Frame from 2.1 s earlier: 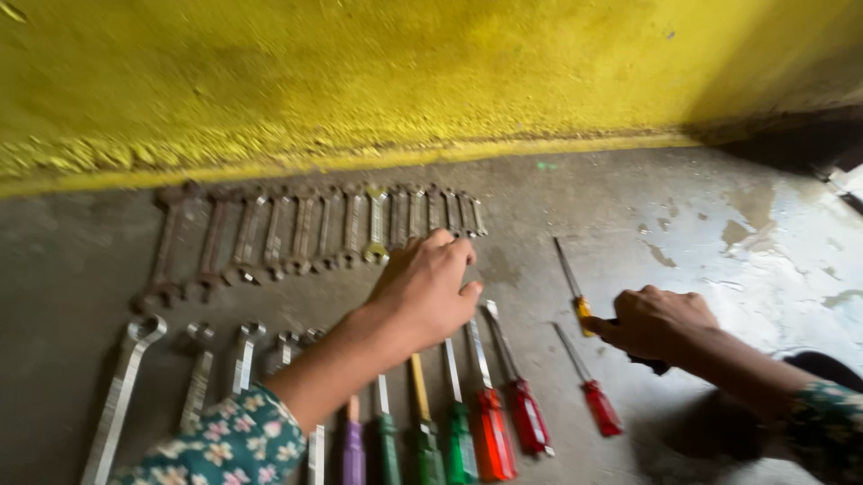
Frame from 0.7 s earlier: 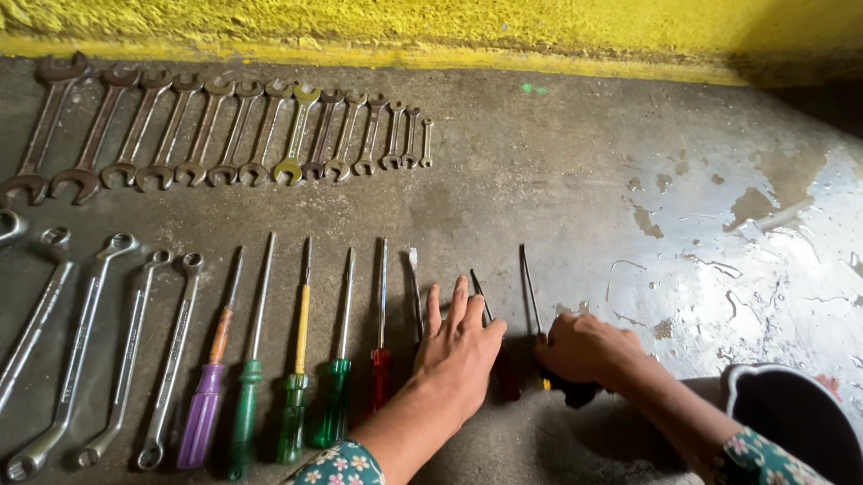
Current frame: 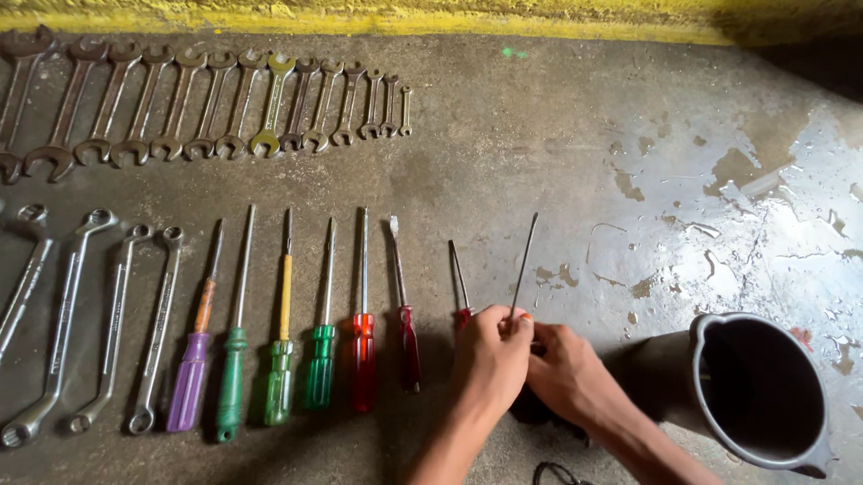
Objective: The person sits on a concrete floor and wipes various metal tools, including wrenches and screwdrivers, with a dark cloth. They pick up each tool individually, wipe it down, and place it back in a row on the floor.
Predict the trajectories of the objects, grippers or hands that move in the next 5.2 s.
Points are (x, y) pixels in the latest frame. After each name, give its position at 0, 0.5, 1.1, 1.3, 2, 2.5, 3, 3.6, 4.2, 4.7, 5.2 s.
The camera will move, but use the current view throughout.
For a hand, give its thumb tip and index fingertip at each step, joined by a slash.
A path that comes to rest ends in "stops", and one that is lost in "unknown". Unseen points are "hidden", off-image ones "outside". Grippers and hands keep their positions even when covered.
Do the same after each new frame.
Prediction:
dark cloth: (537, 401) (534, 330) (523, 298) (546, 263) (491, 300) (469, 309) (487, 289) (505, 245) (501, 251) (499, 257) (473, 295)
amber-handled screwdriver: (515, 303) (483, 291) (517, 287) (521, 293) (483, 295) (465, 295) (460, 308) (459, 297) stops
left hand: (523, 315)/(523, 325) (480, 325)/(478, 314) (499, 317)/(501, 331) (500, 316)/(502, 332) (460, 324)/(467, 360) (440, 316)/(445, 326) (438, 321)/(445, 361) (434, 303)/(446, 357) (433, 306)/(441, 353) (439, 305)/(452, 357) (441, 309)/(448, 344)
right hand: (514, 348)/(514, 332) (535, 319)/(524, 288) (533, 307)/(515, 271) (568, 237)/(543, 240) (502, 281)/(480, 270) (474, 291)/(458, 287) (493, 270)/(480, 264) (517, 225)/(501, 232) (514, 232)/(494, 232) (518, 236)/(496, 237) (492, 270)/(479, 261)

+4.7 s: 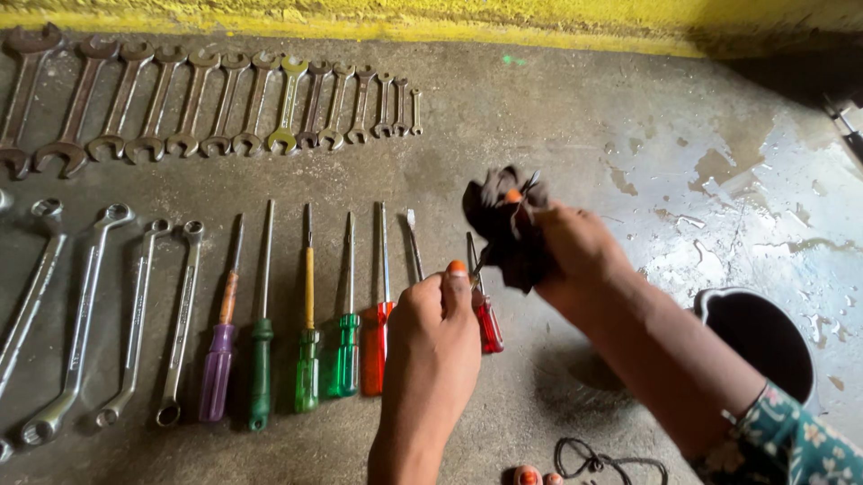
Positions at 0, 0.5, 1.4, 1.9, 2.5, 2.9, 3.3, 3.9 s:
dark cloth: (510, 226) (485, 263) (446, 267) (460, 299) (462, 383) (497, 318) (435, 344) (471, 361)
amber-handled screwdriver: (485, 253) (486, 254) (439, 220) (424, 252) (348, 285) (365, 293) (382, 288) (397, 297)
left hand: (460, 267)/(473, 317) (462, 271)/(465, 308) (421, 274)/(451, 237) (428, 266)/(441, 244) (348, 280)/(354, 270) (361, 283)/(372, 272) (380, 286)/(395, 289) (384, 292)/(406, 286)
right hand: (528, 205)/(506, 208) (504, 239)/(490, 231) (442, 287)/(447, 214) (464, 293)/(465, 305) (449, 370)/(455, 372) (488, 314)/(482, 296) (452, 365)/(433, 300) (473, 349)/(463, 310)

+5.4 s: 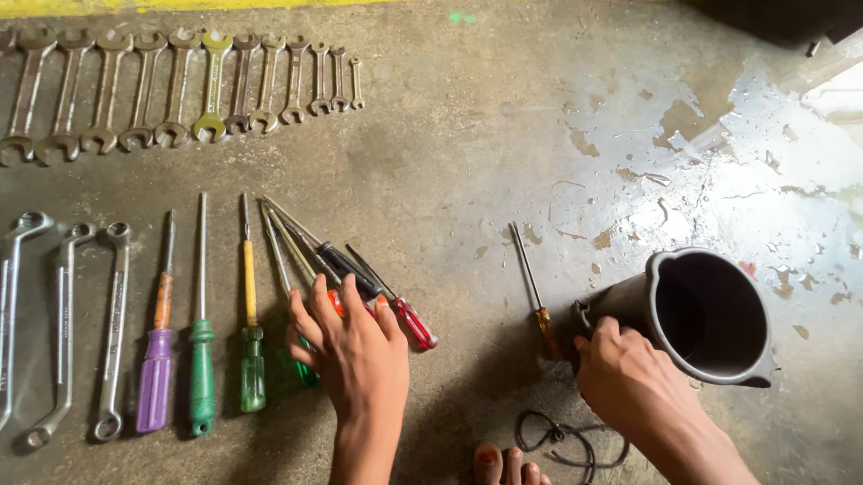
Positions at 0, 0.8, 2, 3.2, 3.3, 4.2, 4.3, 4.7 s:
dark cloth: (580, 337) (552, 303) (510, 321) (500, 320) stops
small red screwdriver: (392, 298) (444, 285) hidden (514, 296) stops
black-handled screwdriver: (324, 248) (413, 242) (507, 254) stops
dark red flathead screwdriver: (340, 286) (340, 286) (340, 286) (356, 296) (358, 297) (358, 324) (358, 325) (366, 329)
left hand: (380, 301)/(345, 277) (443, 306)/(462, 265) (403, 306)/(401, 284) (299, 346)/(271, 303) (300, 344)/(271, 303) (303, 335)/(281, 297) (311, 331)/(291, 297) (336, 349)/(331, 303)
right hand: (585, 337)/(607, 350) (565, 316)/(579, 327) (506, 301)/(510, 270) (332, 334)/(341, 281) (330, 332)/(346, 278) (339, 325)/(354, 276) (344, 323)/(357, 275) (350, 320)/(371, 295)

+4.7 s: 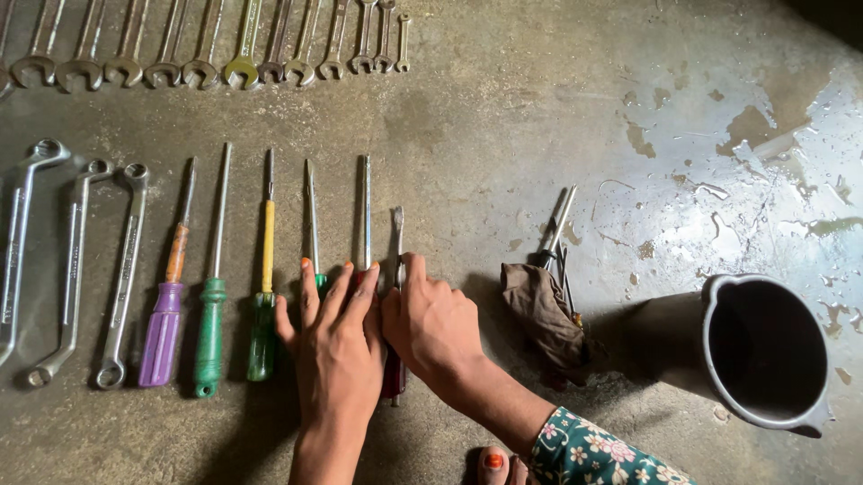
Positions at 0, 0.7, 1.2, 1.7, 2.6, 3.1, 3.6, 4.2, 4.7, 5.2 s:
dark cloth: (543, 319) (543, 319) (543, 319) (543, 319) (543, 319) (543, 319) (591, 319) (623, 370) (613, 360) (539, 276)
black-handled screwdriver: (549, 249) (549, 249) (549, 249) (549, 249) (549, 249) (549, 249) (549, 249) (549, 249) (549, 256) (536, 263)
dark red flathead screwdriver: (396, 304) (405, 283) (400, 283) (398, 279) (406, 283) stops
left hand: (369, 320)/(369, 272) (358, 314)/(361, 273) (359, 309)/(354, 279) (360, 313)/(352, 273) (370, 288)/(349, 267) (434, 276)/(427, 262) (470, 278)/(469, 269) (554, 323)/(526, 298) (546, 297)/(526, 294) (484, 328)/(496, 322)
right hand: (388, 292)/(411, 270) (396, 273)/(417, 249) (386, 270)/(403, 247) (383, 270)/(405, 243) (402, 273)/(427, 245) (546, 304)/(565, 252) (619, 293)/(612, 268) (648, 343)/(642, 316) (635, 329)/(623, 309) (567, 243)/(543, 241)

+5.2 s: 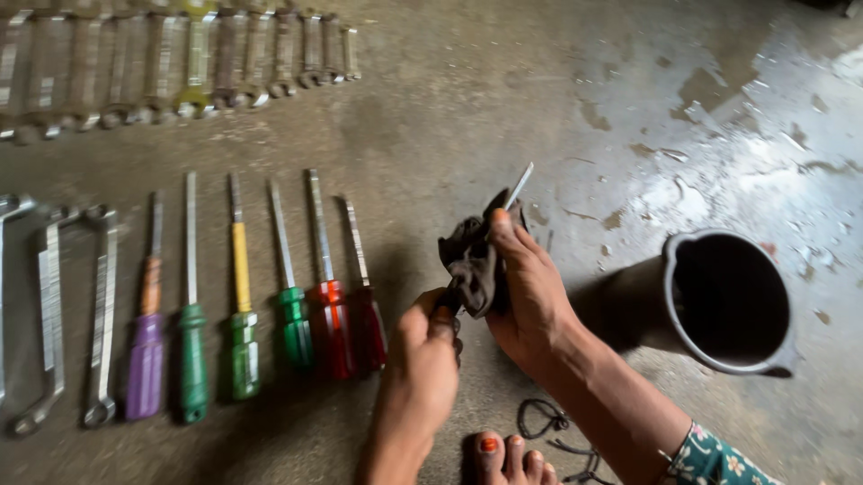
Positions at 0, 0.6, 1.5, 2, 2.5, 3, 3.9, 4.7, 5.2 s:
dark cloth: (479, 256) (339, 231) (73, 296) (129, 340) (155, 394) (273, 395) (235, 236) (72, 215) (141, 201)
black-handled screwdriver: (485, 245) (350, 219) (105, 241) (122, 307) (139, 382) (186, 386) (181, 118) (30, 116) (105, 141)
left hand: (438, 313)/(451, 306) (334, 282)/(359, 310) (81, 322)/(147, 262) (52, 335)/(132, 281) outside/(40, 387) outside/(35, 380) outside outside (45, 138)/(64, 119)
right hand: (502, 221)/(481, 223) (326, 188)/(325, 201) (110, 284)/(97, 224) (133, 362)/(133, 298) (179, 402)/(174, 370) (213, 445)/(252, 410) (104, 235)/(187, 234) outside/(98, 205) (94, 142)/(145, 130)

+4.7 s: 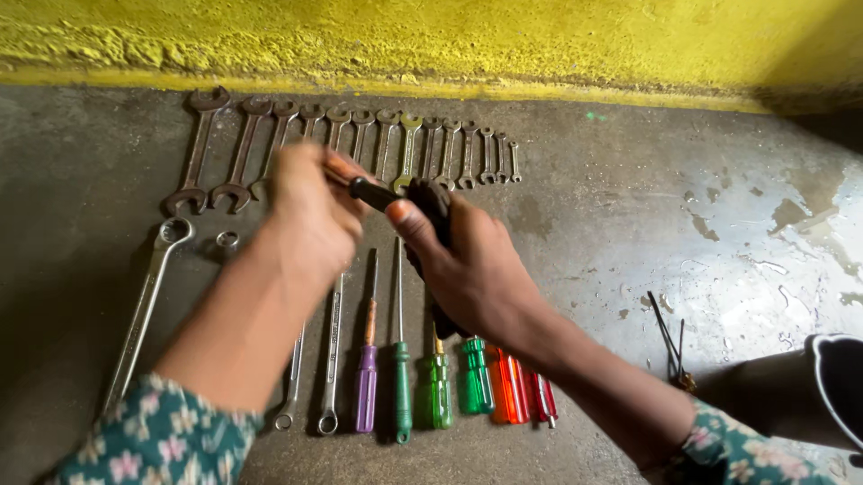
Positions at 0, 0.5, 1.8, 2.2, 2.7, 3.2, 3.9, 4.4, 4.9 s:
dark cloth: (434, 249) (459, 244) (479, 246) (514, 284) (473, 247) (489, 239) (503, 279) (530, 295) (497, 255)
black-handled screwdriver: (356, 186) (367, 203) (464, 205) (482, 222) (439, 189) (458, 190) (462, 221) (418, 242) (496, 281)
left hand: (315, 151)/(328, 158) (361, 200)/(373, 189) (471, 209)/(484, 214) (488, 230)/(495, 234) (442, 193)/(458, 195) (463, 193)/(477, 203) (463, 213)/(467, 217) (414, 214)/(429, 222) (501, 310)/(487, 281)
right hand: (398, 213)/(428, 245) (452, 205)/(445, 199) (486, 291)/(500, 216) (487, 261)/(486, 262) (494, 287)/(493, 200) (484, 259)/(495, 221) (482, 283)/(494, 274) (512, 275)/(503, 285) (506, 233)/(488, 223)

